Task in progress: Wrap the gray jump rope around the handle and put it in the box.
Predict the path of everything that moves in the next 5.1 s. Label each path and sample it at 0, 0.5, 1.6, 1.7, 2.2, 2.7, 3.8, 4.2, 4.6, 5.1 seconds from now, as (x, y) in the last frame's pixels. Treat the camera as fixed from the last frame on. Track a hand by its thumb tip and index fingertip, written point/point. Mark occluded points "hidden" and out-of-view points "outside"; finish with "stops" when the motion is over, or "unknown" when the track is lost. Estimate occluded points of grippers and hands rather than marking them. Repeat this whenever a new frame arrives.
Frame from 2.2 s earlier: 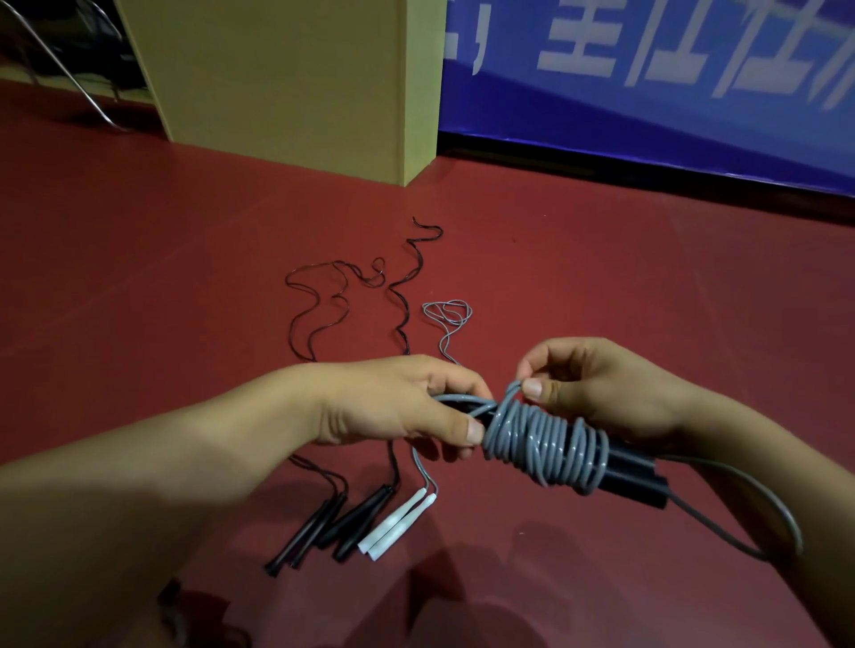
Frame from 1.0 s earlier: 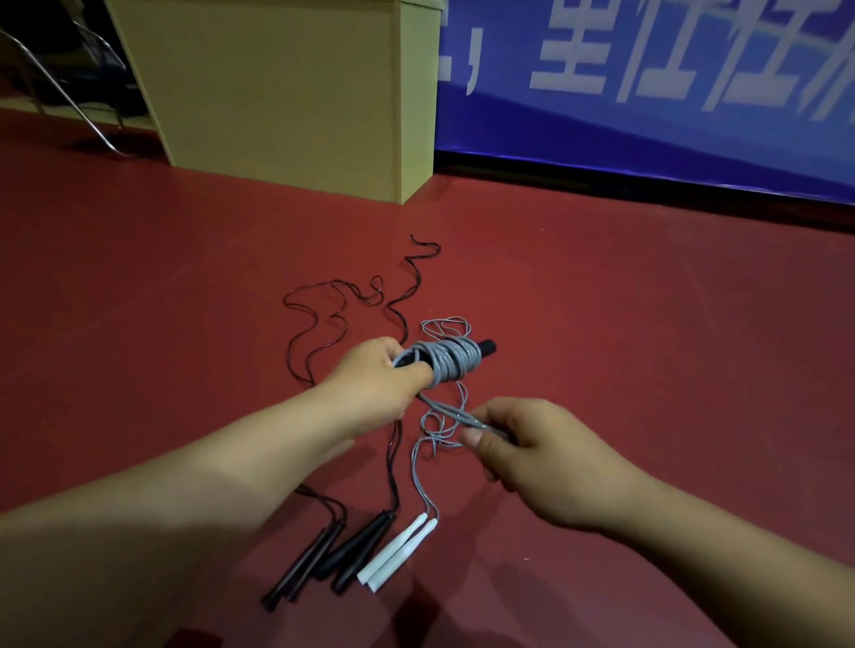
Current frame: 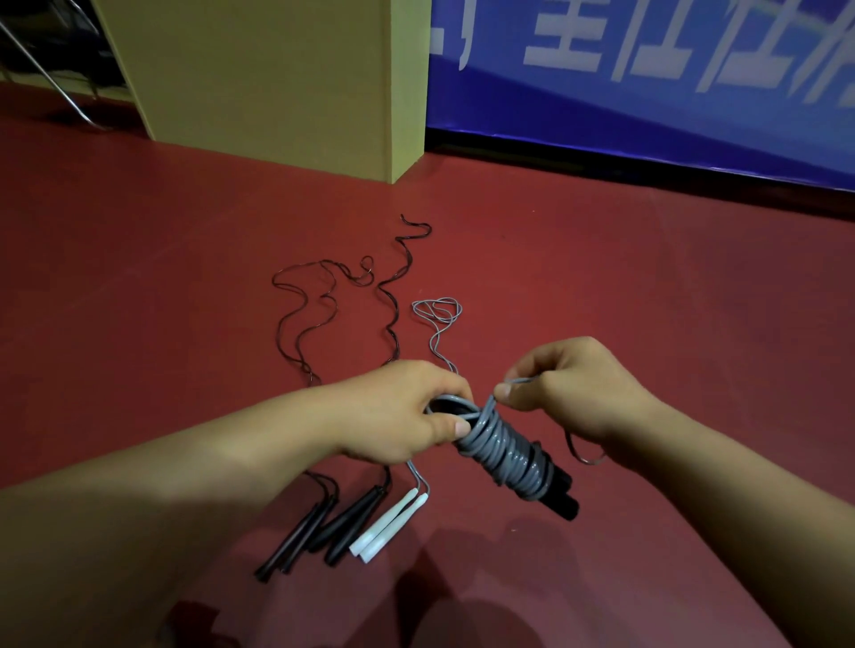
gray jump rope with black handles: (508, 454) (540, 395) (454, 382) (453, 387) (457, 421) (513, 465) (457, 421) (441, 416) (448, 408) (465, 421)
left hand: (467, 422)/(469, 428) (471, 389)/(482, 393) (445, 378)/(420, 383) (443, 385)/(419, 389) (438, 415)/(423, 414) (456, 432)/(458, 435) (482, 321)/(509, 377) unknown
right hand: (493, 391)/(504, 394) (506, 371)/(507, 381) (457, 423)/(468, 435) (457, 418)/(470, 434) (458, 406)/(473, 415) (479, 373)/(497, 387) (474, 345)/(485, 386) (468, 349)/(484, 379) (481, 337)/(476, 352) (514, 314)/(502, 353)

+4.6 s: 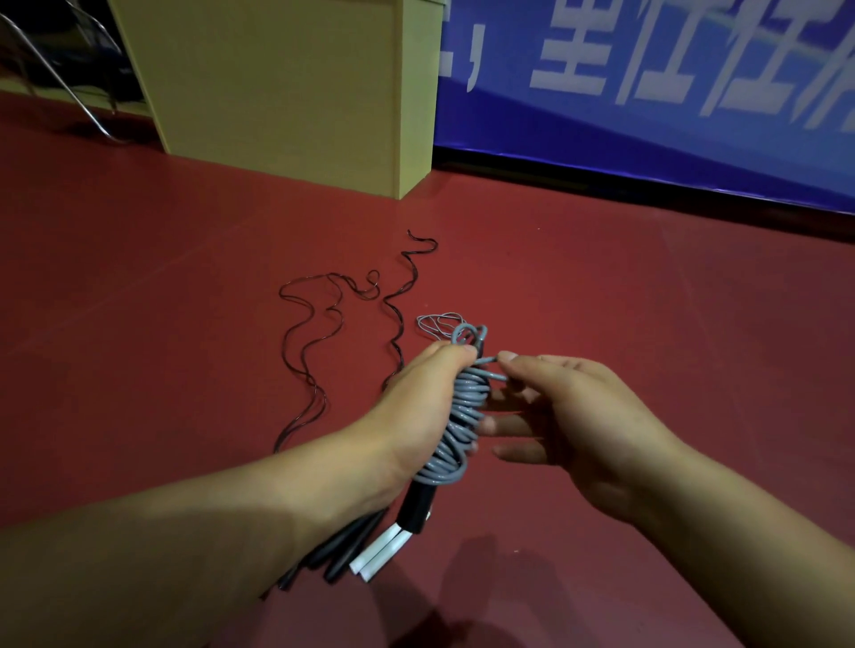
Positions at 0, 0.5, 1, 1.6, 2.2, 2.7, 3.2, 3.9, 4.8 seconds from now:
gray jump rope with black handles: (457, 425) (473, 438) (480, 425) (464, 456) (467, 462) (474, 390) (472, 373) (476, 386) (2, 571)
right hand: (491, 355)/(485, 370) (523, 334)/(511, 372) (520, 340)/(515, 373) (521, 338)/(518, 377) (510, 343)/(519, 374) (522, 337)/(527, 379) (538, 333)/(517, 375) (523, 344)/(541, 373) (120, 457)/(118, 480)

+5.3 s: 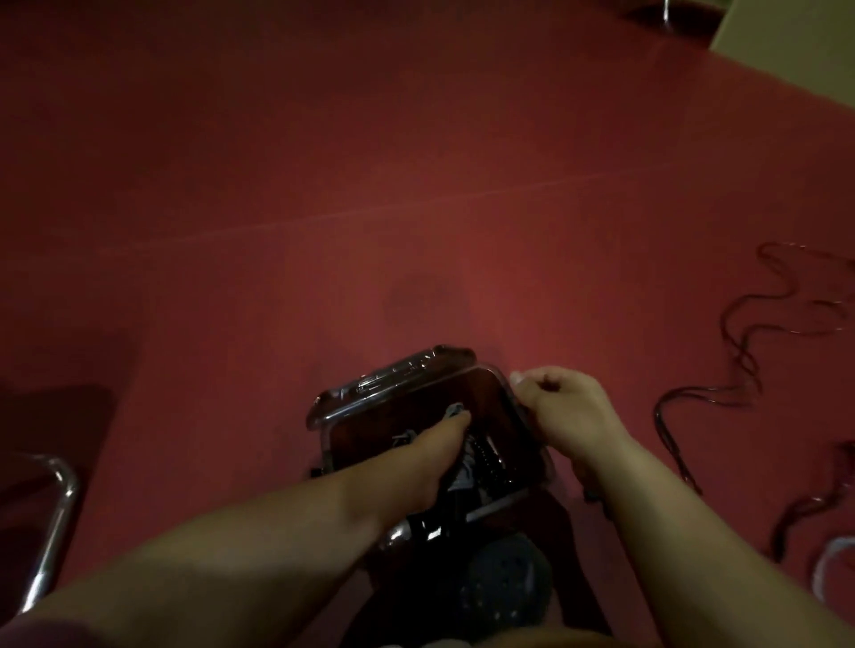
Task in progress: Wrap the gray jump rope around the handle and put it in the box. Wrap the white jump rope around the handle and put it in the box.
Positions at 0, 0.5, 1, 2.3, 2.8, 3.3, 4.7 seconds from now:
gray jump rope with black handles: (461, 468) (490, 463) hidden (519, 444) hidden hidden hidden
jump rope with white handles: (753, 609) (753, 609) (753, 609) (794, 639) outside hidden hidden
left hand: (474, 415)/(487, 446) (497, 414)/(506, 432) (599, 402)/(582, 402) outside/(747, 608) outside unknown
right hand: (510, 372)/(507, 393) (511, 411)/(509, 434) (643, 406)/(639, 432) outside outside unknown

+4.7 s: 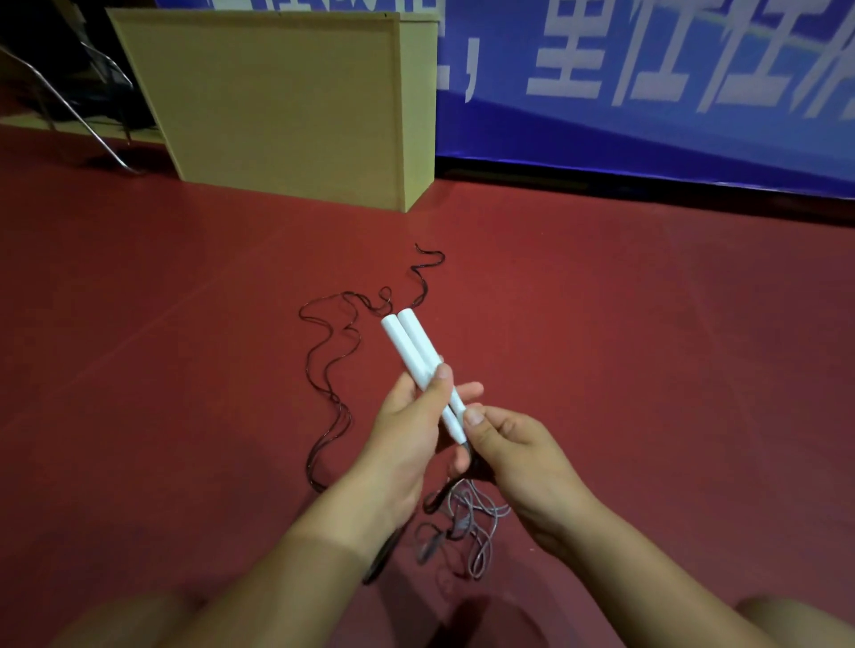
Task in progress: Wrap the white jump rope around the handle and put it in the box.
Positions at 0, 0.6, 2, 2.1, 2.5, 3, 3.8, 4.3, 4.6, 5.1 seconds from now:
jump rope with white handles: (425, 367) (388, 328) (452, 425) (452, 439) (480, 487) (444, 399) (373, 357) (437, 391) (474, 423) (456, 392)
left hand: (449, 366)/(457, 363) (402, 340)/(403, 342) (464, 421)/(467, 447) (473, 443)/(467, 465) (488, 507)/(474, 514) (446, 407)/(463, 406) (371, 344)/(382, 375) (431, 389)/(436, 417) (458, 420)/(460, 456) (450, 422)/(473, 415)
right hand: (463, 411)/(447, 447) (496, 399)/(508, 457) (494, 405)/(518, 433) (488, 410)/(515, 440) (494, 418)/(500, 429) (477, 430)/(467, 461) (489, 438)/(485, 442) (497, 412)/(476, 415) (513, 385)/(464, 395) (479, 408)/(478, 423)

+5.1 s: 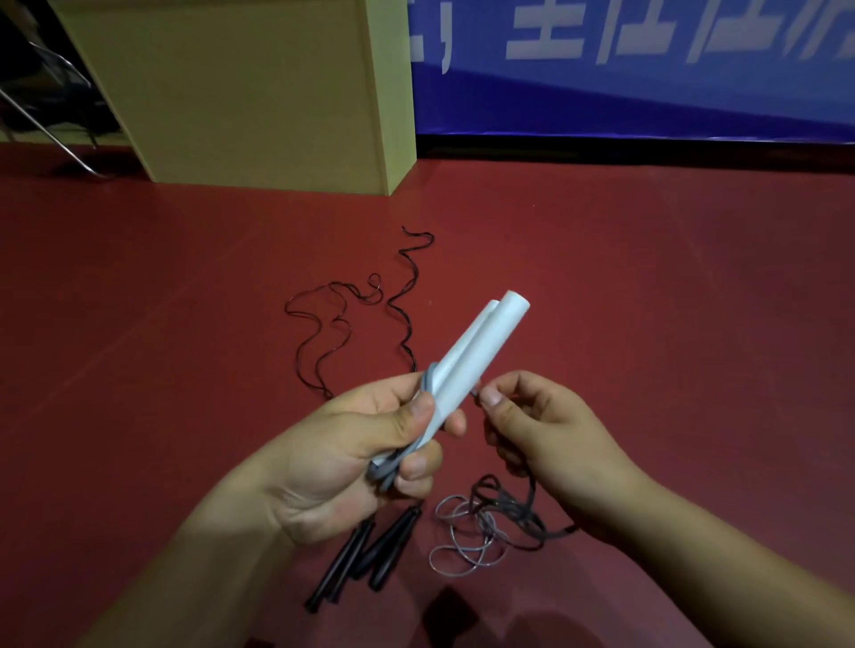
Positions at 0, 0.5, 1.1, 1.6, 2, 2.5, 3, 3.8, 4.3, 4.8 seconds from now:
jump rope with white handles: (454, 374) (427, 369) (419, 386) (439, 446) (470, 488) (514, 534) (450, 383) (415, 364) (416, 381) (456, 446)
left hand: (448, 410)/(477, 399) (421, 378)/(427, 404) (415, 403)/(413, 393) (434, 462)/(435, 456) (457, 505)/(472, 485) (489, 544)/(479, 556) (438, 400)/(437, 427) (406, 382)/(412, 371) (408, 397)/(399, 368) (448, 465)/(450, 459)
right hand: (483, 391)/(483, 408) (477, 421)/(479, 430) (463, 445)/(463, 464) (475, 465)/(482, 483) (500, 440)/(507, 456) (485, 458)/(504, 453) (472, 432)/(467, 462) (476, 458)/(490, 481) (487, 419)/(484, 434) (489, 448)/(483, 450)

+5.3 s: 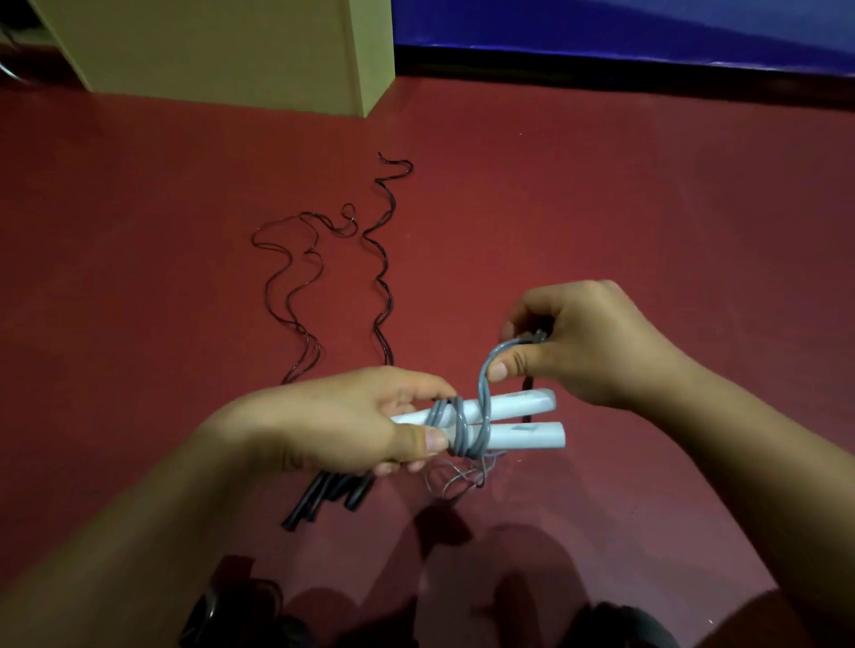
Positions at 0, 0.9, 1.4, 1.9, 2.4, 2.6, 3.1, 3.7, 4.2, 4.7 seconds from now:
jump rope with white handles: (474, 424) (406, 270) (346, 253) (342, 251) (356, 274) (371, 286) (409, 345) (434, 358) (485, 410) (483, 374)
left hand: (452, 442)/(466, 440) (392, 297)/(400, 311) (338, 280)/(347, 289) (335, 278)/(343, 288) (347, 297)/(353, 291) (361, 308)/(366, 307) (398, 364)/(411, 310) (422, 378)/(447, 332) (463, 427)/(485, 409) (493, 367)/(489, 385)
right hand: (481, 373)/(507, 341) (452, 334)/(433, 354) (446, 358)/(456, 368) (479, 322)/(486, 362) (465, 348)/(469, 364) (478, 341)/(472, 363) (465, 354)/(467, 369) (477, 325)/(467, 341) (486, 305)/(481, 316) (472, 357)/(478, 366)

